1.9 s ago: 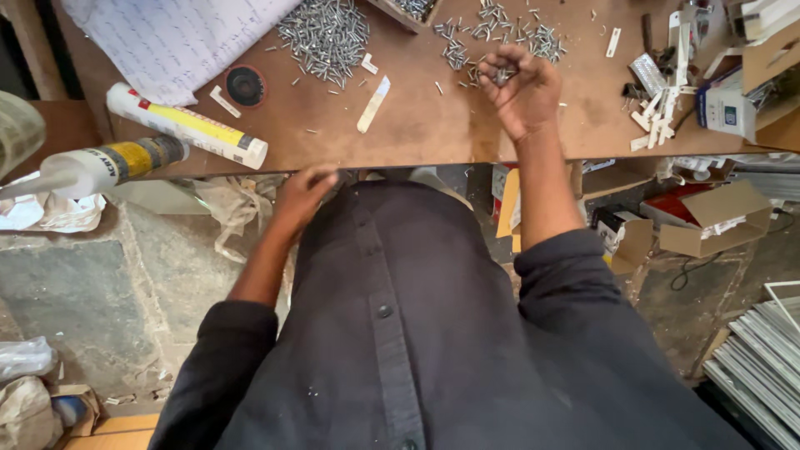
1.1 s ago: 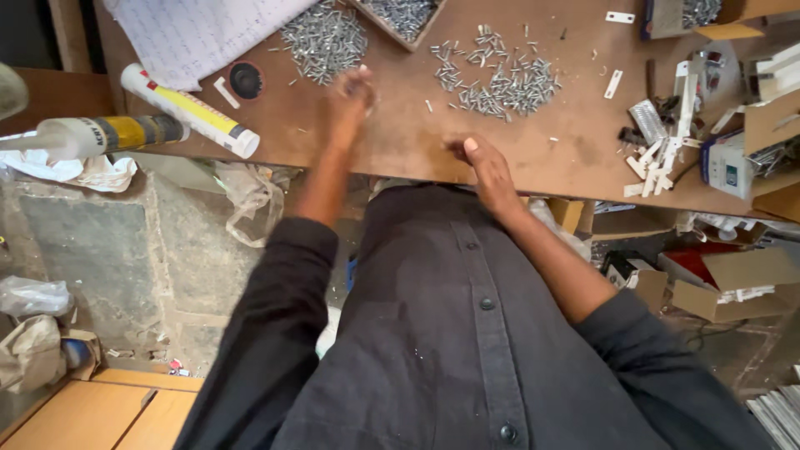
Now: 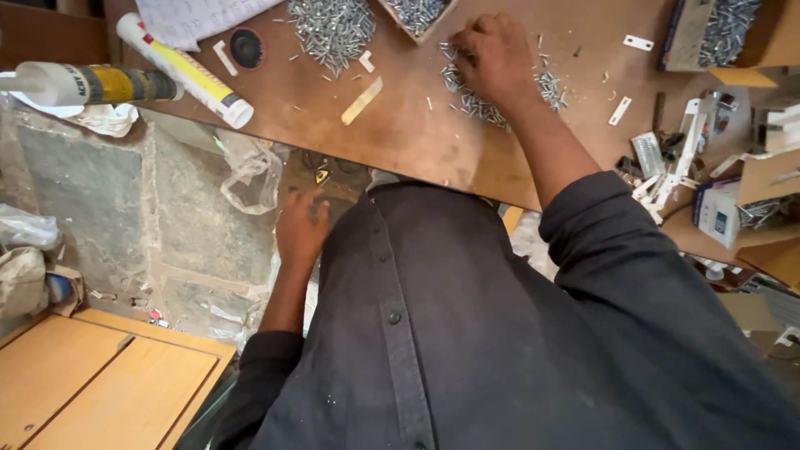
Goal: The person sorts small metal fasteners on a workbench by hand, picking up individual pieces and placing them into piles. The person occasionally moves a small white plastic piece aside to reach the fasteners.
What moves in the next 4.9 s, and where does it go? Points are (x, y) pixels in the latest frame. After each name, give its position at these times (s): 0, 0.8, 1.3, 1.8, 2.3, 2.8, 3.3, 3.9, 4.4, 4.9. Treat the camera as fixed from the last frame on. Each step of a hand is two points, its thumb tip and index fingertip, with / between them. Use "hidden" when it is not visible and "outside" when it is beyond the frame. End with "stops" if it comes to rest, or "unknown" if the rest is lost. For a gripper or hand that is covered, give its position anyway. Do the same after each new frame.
left hand: (326, 203)/(320, 189) (308, 207)/(302, 194) (291, 234)/(288, 227) (349, 181)/(346, 171) (488, 70)/(487, 58) (479, 49)/(484, 44) (467, 76)/(474, 67) (474, 109)/(478, 98) (429, 134)/(431, 116) (473, 82)/(475, 66)
right hand: (463, 56)/(458, 43) (466, 55)/(465, 50) (461, 45)/(458, 39) (551, 93)/(543, 85) (553, 205)/(544, 210) (573, 218)/(565, 223) (565, 177)/(558, 183) (531, 159)/(534, 165) (514, 126)/(520, 101) (535, 167)/(540, 157)

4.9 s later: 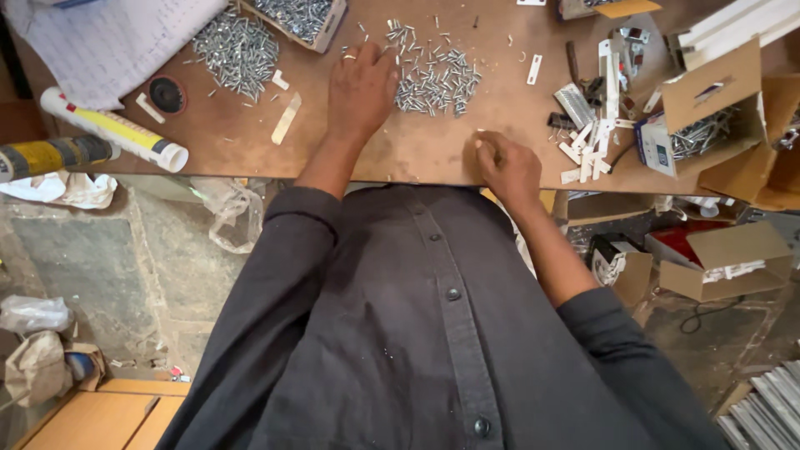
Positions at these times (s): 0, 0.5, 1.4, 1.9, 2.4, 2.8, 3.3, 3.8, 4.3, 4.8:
left hand: (394, 76)/(391, 61) (378, 104)/(376, 91) (320, 194)/(319, 185) (281, 205)/(279, 196) (288, 228)/(285, 220) (292, 236)/(288, 228) (299, 230)/(296, 223) (301, 231)/(296, 224) (301, 239)/(300, 231) (298, 226)/(294, 218)
right hand: (477, 144)/(481, 133) (479, 129)/(470, 119) (411, 75)/(412, 64) (448, 16)/(450, 18) (490, 19)/(497, 13) (467, 56)/(472, 53) (468, 80)/(460, 62) (456, 66)/(460, 56) (466, 57)/(467, 56) (455, 54)/(461, 49)

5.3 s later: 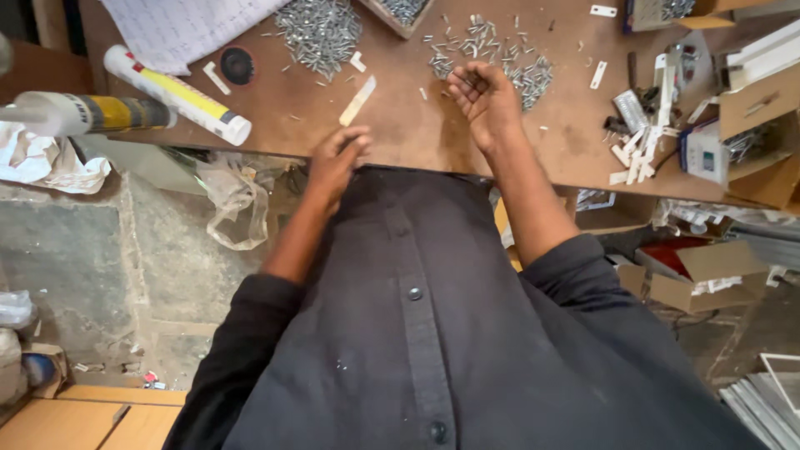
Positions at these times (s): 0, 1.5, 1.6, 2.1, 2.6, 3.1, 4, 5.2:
left hand: (361, 142)/(365, 133) (315, 104)/(311, 100) (323, 92)/(318, 86) (334, 70)/(345, 56) (333, 70)/(336, 55) (344, 72)/(347, 65) (355, 198)/(354, 190) (333, 239)/(328, 231)
right hand: (484, 66)/(472, 67) (441, 222)/(445, 217) (440, 221)/(444, 215) (444, 215)/(446, 212) (556, 176)/(536, 165) (514, 193)/(509, 196) (541, 123)/(546, 116) (534, 86)/(535, 72)

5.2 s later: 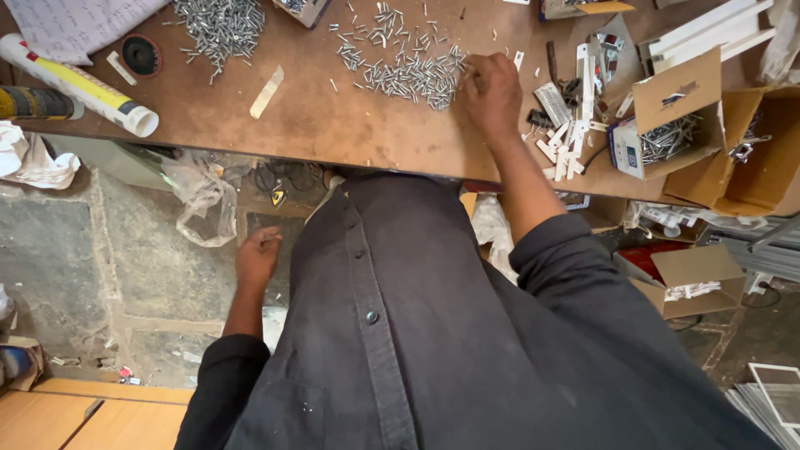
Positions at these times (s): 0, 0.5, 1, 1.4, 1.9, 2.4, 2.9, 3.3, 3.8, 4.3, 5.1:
left hand: (279, 236)/(276, 228) (285, 235)/(283, 227) (286, 236)/(282, 227) (287, 237)/(283, 228) (287, 236)/(284, 228) (288, 235)/(285, 227) (287, 237)/(283, 228) (289, 241)/(285, 233) (291, 236)/(286, 227) (293, 236)/(289, 226) (294, 245)/(291, 234)
right hand: (467, 79)/(468, 65) (458, 94)/(454, 75) (450, 101)/(448, 90) (462, 104)/(460, 95) (468, 113)/(460, 92) (465, 107)/(464, 90) (462, 97)/(462, 90) (500, 81)/(494, 80) (462, 91)/(473, 84) (494, 4)/(498, 2) (484, 43)/(473, 41)

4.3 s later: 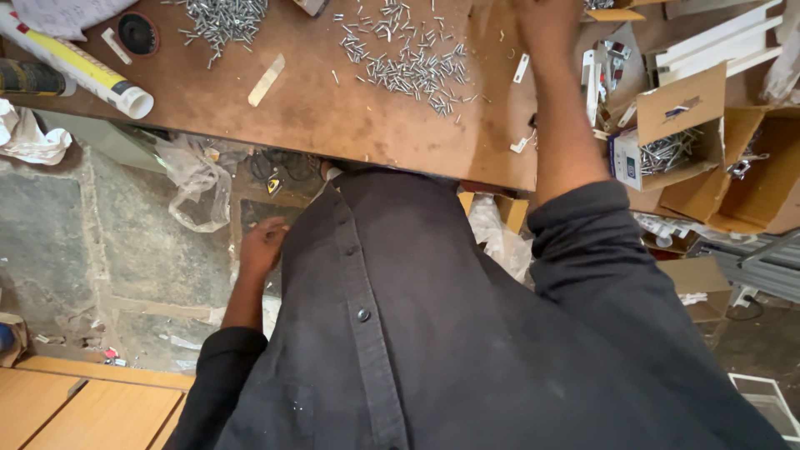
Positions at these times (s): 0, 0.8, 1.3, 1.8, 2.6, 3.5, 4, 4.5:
handful of small silver screws: hidden (480, 62) (484, 72) (425, 99) (331, 141) hidden hidden hidden
left hand: (287, 227)/(283, 217) (287, 236)/(285, 225) (286, 226)/(286, 214) (290, 218)/(288, 208) (321, 104)/(335, 110) outside (280, 149)/(283, 145) (261, 205)/(259, 201)
right hand: (502, 4)/(507, 2) (491, 42)/(479, 40) (502, 59)/(485, 39) (494, 63)/(494, 50) (396, 116)/(381, 119) (409, 159)/(399, 163) (461, 153)/(460, 156) (490, 101)/(500, 94)

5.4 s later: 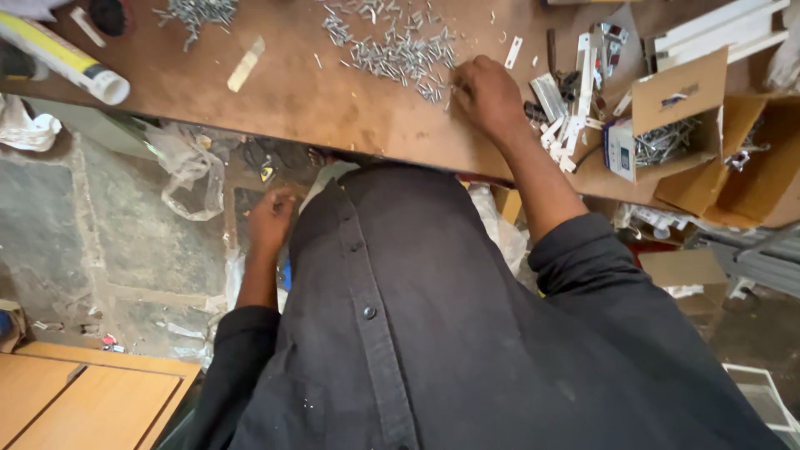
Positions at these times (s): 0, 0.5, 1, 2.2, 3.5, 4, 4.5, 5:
handful of small silver screws: hidden hidden hidden (477, 111) (340, 121) hidden hidden hidden
left hand: (293, 196)/(287, 188) (286, 212)/(283, 204) (292, 221)/(286, 214) (288, 222)/(283, 214) (327, 98)/(354, 95) (229, 47)/(232, 33) outside (180, 89)/(199, 83)
right hand: (458, 91)/(461, 81) (473, 98)/(472, 99) (456, 109)/(460, 103) (479, 97)/(470, 101) (369, 104)/(334, 87) (370, 174)/(373, 168) (436, 141)/(440, 142) (451, 99)/(459, 103)

